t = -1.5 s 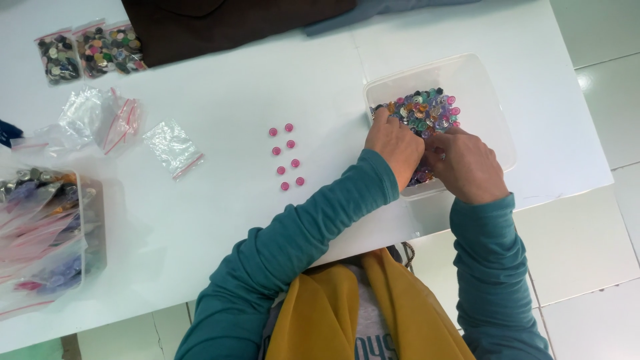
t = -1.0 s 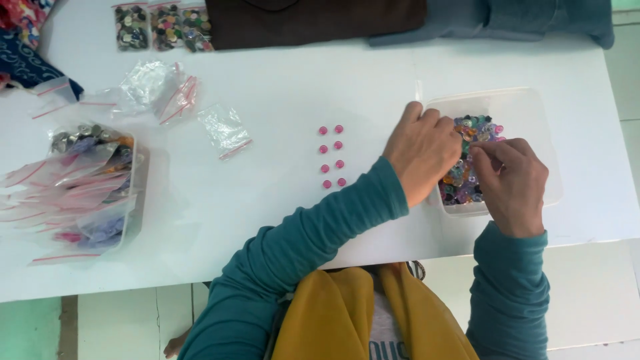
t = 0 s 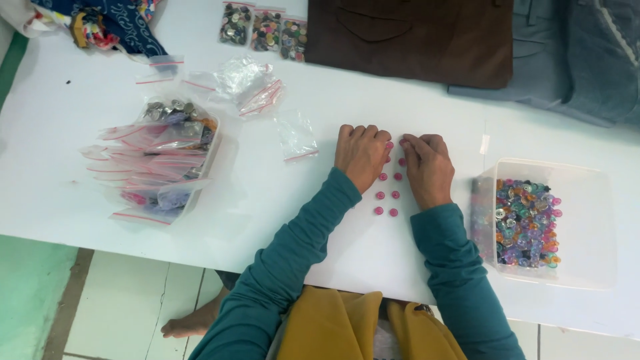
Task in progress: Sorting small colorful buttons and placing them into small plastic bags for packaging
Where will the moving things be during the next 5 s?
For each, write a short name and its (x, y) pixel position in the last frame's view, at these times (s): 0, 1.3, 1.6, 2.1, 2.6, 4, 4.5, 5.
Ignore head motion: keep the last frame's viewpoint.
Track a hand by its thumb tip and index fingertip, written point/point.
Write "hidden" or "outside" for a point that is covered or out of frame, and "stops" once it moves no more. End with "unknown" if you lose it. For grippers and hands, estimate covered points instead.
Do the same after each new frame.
small clear zip bag: (297, 136) (378, 137) (375, 137) (364, 137) (367, 139) (375, 147) (374, 145) (367, 136)
left hand: (387, 149)/(385, 142) (379, 142)/(376, 137) (371, 140)/(365, 139) (364, 135)/(354, 138) (366, 129)/(358, 144) (392, 169)/(385, 119) (386, 157)/(382, 121) (380, 147)/(373, 115)
right hand: (409, 144)/(407, 139) (393, 144)/(391, 138) (397, 139)/(395, 129) (373, 141)/(374, 134) (368, 144)/(373, 137) (383, 136)/(382, 142) (381, 136)/(379, 143) (412, 124)/(411, 127)

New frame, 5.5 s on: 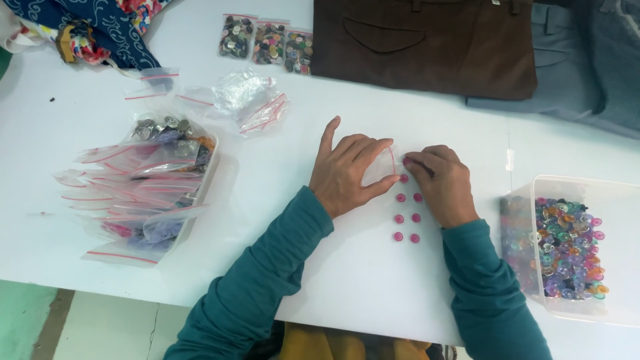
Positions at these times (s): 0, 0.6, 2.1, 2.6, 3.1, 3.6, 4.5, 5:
small clear zip bag: (381, 164) (382, 166) (385, 170) (384, 169) (387, 172) (376, 155) (386, 177) (389, 180)
pink button: (404, 178) (404, 178) hidden (406, 165) (395, 168) hidden hidden hidden
pink button: (401, 198) (401, 198) (401, 198) (401, 198) (401, 198) (401, 198) (415, 176) (403, 179)
pink button: (418, 197) (418, 197) (418, 197) (418, 197) (418, 197) (418, 199) (407, 190) (400, 185)
left hand: (398, 178)/(391, 141) (399, 179)/(391, 142) (400, 181)/(393, 145) (401, 182)/(395, 146) (402, 185)/(396, 148) (395, 166)/(386, 130) (403, 192)/(400, 155) (406, 196)/(403, 158)
right hand: (411, 163)/(411, 155) (405, 162)/(406, 151) (406, 182)/(404, 172) (407, 171)/(405, 157) (404, 170)/(400, 156) (413, 205)/(410, 187) (414, 182)/(415, 168) (407, 183)/(404, 170)

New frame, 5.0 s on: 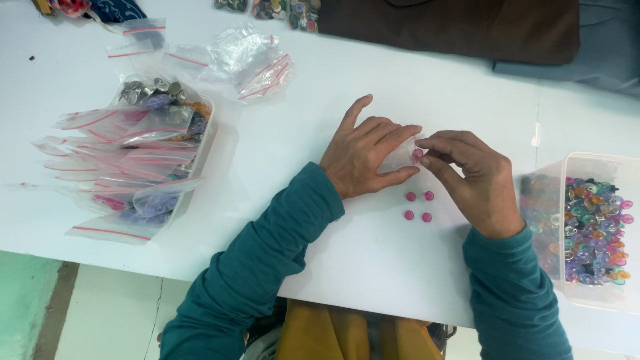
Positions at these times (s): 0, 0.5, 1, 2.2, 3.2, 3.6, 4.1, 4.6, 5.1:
small clear zip bag: (402, 154) (394, 114) (395, 115) (411, 157) (399, 125) (413, 155) (411, 158) (419, 157) (436, 146)
pink button: (411, 196) (411, 196) (406, 193) (428, 158) hidden hidden hidden hidden hidden
pink button: (409, 215) (409, 215) (409, 215) (409, 215) (438, 184) (455, 166) (435, 156) hidden hidden
pink button: (427, 217) (427, 217) (427, 217) (427, 217) (450, 185) (463, 168) hidden hidden hidden
left hand: (420, 171)/(420, 129) (402, 132)/(396, 87) (402, 133)/(398, 89) (428, 173)/(428, 131) (403, 138)/(402, 91) (430, 180)/(432, 128) (431, 182)/(433, 131) (418, 159)/(436, 130) (422, 177)/(432, 142)
right hand: (423, 158)/(421, 142) (437, 166)/(432, 152) (409, 200)/(402, 195) (436, 161)/(435, 142) (401, 224)/(397, 210) (452, 176)/(457, 153) (436, 166)/(436, 142) (435, 173)/(437, 160) (466, 145)/(501, 109)

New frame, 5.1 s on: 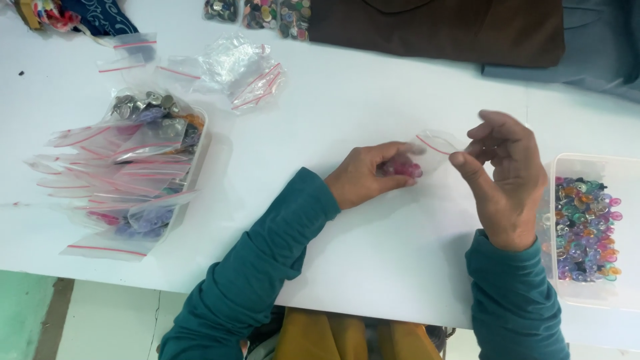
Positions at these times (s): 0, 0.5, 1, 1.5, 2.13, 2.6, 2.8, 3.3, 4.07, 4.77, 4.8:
left hand: (413, 185)/(422, 150) (414, 181)/(416, 140) (411, 168)/(411, 140) (407, 159)/(409, 151) (403, 158)/(398, 161) (408, 162)/(402, 165) (407, 158)/(399, 167) (412, 165)/(405, 166) (413, 170)/(404, 174) (417, 179)/(406, 179) (418, 179)/(407, 180)
right hand: (454, 154)/(486, 118) (416, 159)/(420, 162) (416, 159)/(416, 162) (413, 159)/(412, 162) (421, 156)/(422, 164) (416, 156)/(418, 162) (409, 168)/(411, 166) (425, 155)/(427, 157) (423, 157)/(425, 154) (419, 163)/(423, 159) (425, 160)/(428, 157)

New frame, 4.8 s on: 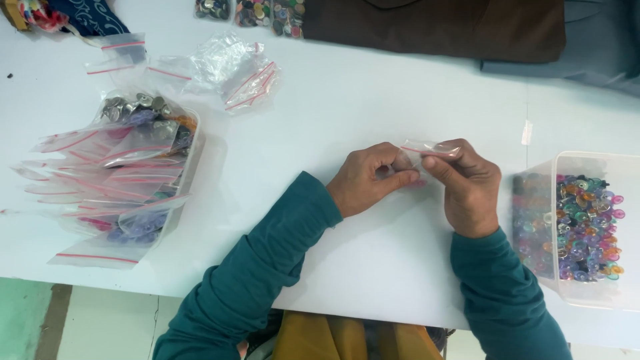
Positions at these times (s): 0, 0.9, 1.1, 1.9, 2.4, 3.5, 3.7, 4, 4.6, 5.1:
left hand: (417, 179)/(405, 180) (417, 166)/(404, 173) (416, 171)/(404, 176) (413, 166)/(406, 160) (412, 164)/(411, 153) (395, 151)/(394, 143) (394, 153)/(393, 144) (398, 156)/(397, 150) (404, 161)/(404, 156) (407, 163)/(407, 160)
right hand: (424, 159)/(427, 155) (426, 156)/(428, 152) (432, 155)/(434, 151) (425, 161)/(429, 159) (429, 162)/(433, 159) (445, 151)/(447, 149) (442, 154)/(445, 152) (449, 155)/(451, 154) (456, 157)/(455, 149) (455, 158)/(460, 158)

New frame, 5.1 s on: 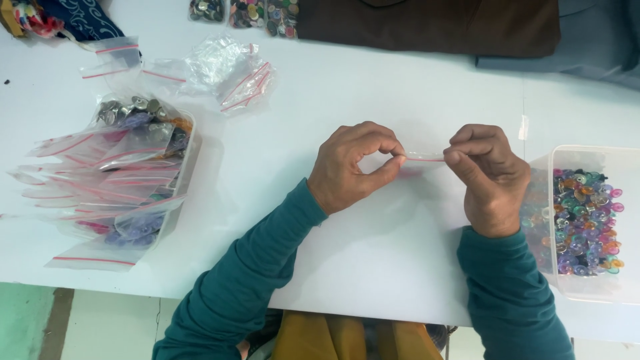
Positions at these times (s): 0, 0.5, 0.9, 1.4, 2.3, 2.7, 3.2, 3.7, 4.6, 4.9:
small clear zip bag: (421, 163) (417, 162) (417, 165) (416, 152) (416, 146) (417, 151) (412, 162) (355, 149) (101, 120) (99, 138)
left hand: (401, 160)/(400, 157) (399, 155)/(400, 148) (405, 168)/(400, 165) (402, 160)/(395, 161) (397, 172)/(393, 161) (398, 173)/(394, 165) (393, 171)/(392, 170) (307, 179)/(302, 143) (79, 149)/(94, 126) (27, 145)/(47, 96)
right hand: (449, 154)/(454, 154) (386, 183)/(389, 176) (393, 179)/(394, 167) (404, 163)/(404, 156) (390, 168)/(396, 161) (405, 160)/(407, 153) (407, 168)/(408, 155) (366, 140)/(363, 147) (107, 138)/(98, 116) (185, 122)/(113, 89)

